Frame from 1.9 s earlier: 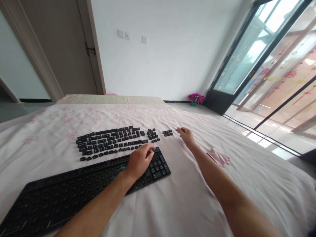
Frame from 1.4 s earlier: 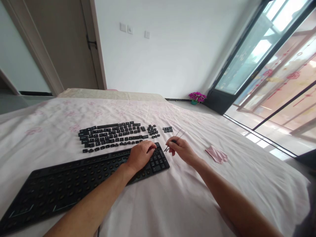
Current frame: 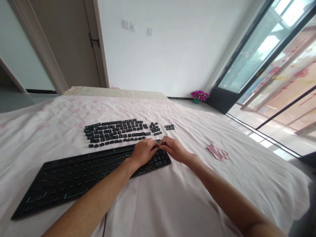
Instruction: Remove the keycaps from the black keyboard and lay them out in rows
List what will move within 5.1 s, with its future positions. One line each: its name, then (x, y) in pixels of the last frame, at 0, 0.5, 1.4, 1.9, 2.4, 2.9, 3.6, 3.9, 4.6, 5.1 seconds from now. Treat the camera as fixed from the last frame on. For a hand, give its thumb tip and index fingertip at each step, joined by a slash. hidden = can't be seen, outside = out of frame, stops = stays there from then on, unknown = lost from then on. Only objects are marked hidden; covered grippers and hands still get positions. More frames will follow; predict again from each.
wire keycap puller: (164, 142) (169, 142) (164, 142) (165, 139) (168, 140) (168, 140) (168, 143) (170, 143) (175, 141) (171, 145)
left hand: (158, 148)/(159, 148) (157, 149)/(160, 148) (158, 148)/(159, 148) (156, 147)/(159, 143) (156, 147)/(159, 146) (157, 148)/(159, 147) (157, 148)/(161, 148) (160, 149)/(163, 149) (167, 147)/(168, 149) (163, 149)/(166, 143)
right hand: (161, 146)/(160, 147) (164, 144)/(163, 147) (161, 146)/(161, 148) (162, 141)/(161, 143) (163, 141)/(164, 143) (163, 140)/(163, 144) (163, 144)/(163, 148) (165, 144)/(165, 148) (170, 141)/(168, 145) (167, 144)/(164, 146)

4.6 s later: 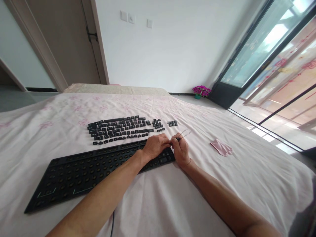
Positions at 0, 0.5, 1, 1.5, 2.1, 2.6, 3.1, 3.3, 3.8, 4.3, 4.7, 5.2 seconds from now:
wire keycap puller: (179, 138) (176, 142) (186, 133) (175, 137) (189, 124) (187, 124) (189, 123) (190, 123) (173, 138) (164, 146) (164, 146) (168, 145)
long black keycap: hidden (166, 140) (168, 137) (166, 134) (183, 124) (181, 125) stops
left hand: (171, 144)/(172, 145) (167, 146)/(170, 140) (166, 142)/(166, 133) (168, 138)/(163, 128) (166, 140)/(166, 132) (167, 139)/(169, 135) (167, 136)/(168, 135) (165, 131)/(168, 134) (155, 147)/(158, 147) (152, 153)/(157, 151) (153, 153)/(158, 150) (160, 153)/(158, 150)
right hand: (174, 138)/(172, 142) (171, 141)/(168, 143) (182, 132)/(177, 131) (166, 136)/(167, 136) (185, 125)/(184, 126) (183, 125)/(183, 126) (185, 122)/(185, 125) (188, 119)/(185, 125) (168, 137)/(166, 141) (161, 146)/(159, 150) (161, 145)/(160, 149) (164, 146)/(162, 152)

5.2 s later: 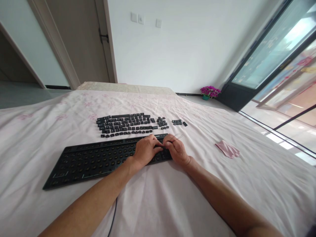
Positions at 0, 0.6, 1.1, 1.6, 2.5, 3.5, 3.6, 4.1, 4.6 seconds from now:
wire keycap puller: (171, 141) (180, 140) (169, 141) (167, 140) (183, 124) (182, 125) (177, 132) (172, 138) (171, 140)
small black keycap: hidden (163, 146) (159, 139) (158, 141) (176, 126) stops
left hand: (163, 148)/(162, 146) (162, 149)/(161, 147) (157, 142)/(159, 136) (158, 143)/(159, 134) (157, 142)/(160, 136) (156, 142)/(160, 138) (157, 143)/(161, 140) (159, 147)/(162, 143) (166, 150)/(164, 146)
right hand: (167, 142)/(165, 147) (176, 139)/(172, 144) (164, 140)/(161, 140) (162, 143)/(162, 143) (178, 126)/(178, 126) (178, 123)/(174, 132) (170, 132)/(170, 136) (165, 141)/(166, 144) (165, 141)/(165, 145)

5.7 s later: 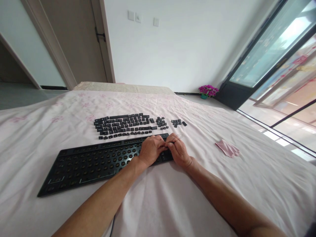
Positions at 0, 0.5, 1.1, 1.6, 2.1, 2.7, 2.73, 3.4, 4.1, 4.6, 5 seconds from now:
wire keycap puller: (173, 142) (173, 142) (172, 141) (188, 125) (186, 123) (188, 122) (188, 121) (177, 137) (176, 140) (180, 142) (183, 138)
small black keycap: hidden (164, 143) (163, 142) (181, 127) stops
left hand: (168, 145)/(167, 148) (164, 147)/(167, 141) (163, 144)/(162, 132) (163, 145)/(165, 133) (163, 145)/(166, 136) (162, 144)/(166, 138) (162, 144)/(166, 138) (163, 148)/(167, 143) (170, 147)/(169, 146) (171, 146)/(171, 146) (166, 144)/(168, 136)
right hand: (170, 142)/(168, 147) (169, 142)/(165, 144) (165, 142)/(164, 142) (183, 126)/(183, 127) (182, 125)/(181, 125) (186, 118)/(183, 124) (186, 118)/(182, 124) (172, 140)/(172, 141) (171, 141)/(170, 144) (174, 142)/(172, 144) (177, 136)/(174, 138)

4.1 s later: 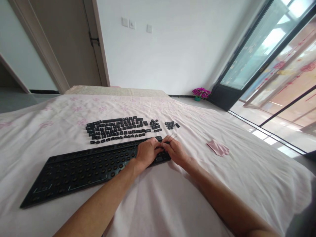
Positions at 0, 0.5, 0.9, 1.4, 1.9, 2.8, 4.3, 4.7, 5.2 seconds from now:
wire keycap puller: (168, 142) (172, 144) (174, 139) (167, 143) (183, 127) (182, 126) (180, 125) stops
small black keycap: hidden hidden (157, 140) (158, 143) (177, 128) (175, 126) stops
left hand: (163, 149)/(162, 148) (163, 148)/(163, 148) (158, 146)/(160, 139) (158, 144)/(157, 137) (157, 143)/(157, 134) (157, 144)/(159, 136) (157, 142)/(159, 139) (157, 142)/(159, 140) (156, 139)/(158, 137)
right hand: (163, 143)/(162, 146) (165, 144)/(164, 146) (169, 138)/(165, 140) (160, 144)/(160, 144) (179, 129)/(178, 129) (177, 127)/(177, 126) (177, 127)/(176, 126) (178, 127)/(176, 125) (174, 123)/(171, 128)

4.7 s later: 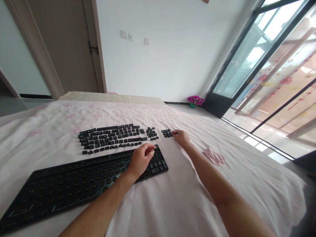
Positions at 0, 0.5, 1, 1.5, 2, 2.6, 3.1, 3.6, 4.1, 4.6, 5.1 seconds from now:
wire keycap puller: (176, 133) (174, 133) (161, 151) (156, 158) (154, 158) (157, 157) (163, 158) (160, 155) (157, 157) (173, 136) (172, 136)
small black keycap: hidden hidden hidden hidden hidden hidden (154, 163) (151, 155) (150, 156) (168, 139) (167, 139)
left hand: (153, 151)/(156, 149) (152, 149)/(154, 147) (145, 157)/(149, 157) (148, 164)/(151, 163) (150, 164)/(150, 166) (150, 168)/(153, 164) (154, 164)/(154, 163) (148, 159)/(150, 146) (147, 159)/(149, 144) (147, 157)/(149, 145) (146, 158)/(150, 148)
right hand: (174, 135)/(172, 133) (170, 131)/(167, 136) (155, 153)/(154, 156) (151, 160)/(151, 164) (150, 162)/(149, 165) (153, 159)/(152, 163) (156, 159)/(153, 164) (156, 154)/(154, 155) (153, 160)/(150, 159) (170, 138)/(170, 137) (169, 139)/(169, 138)

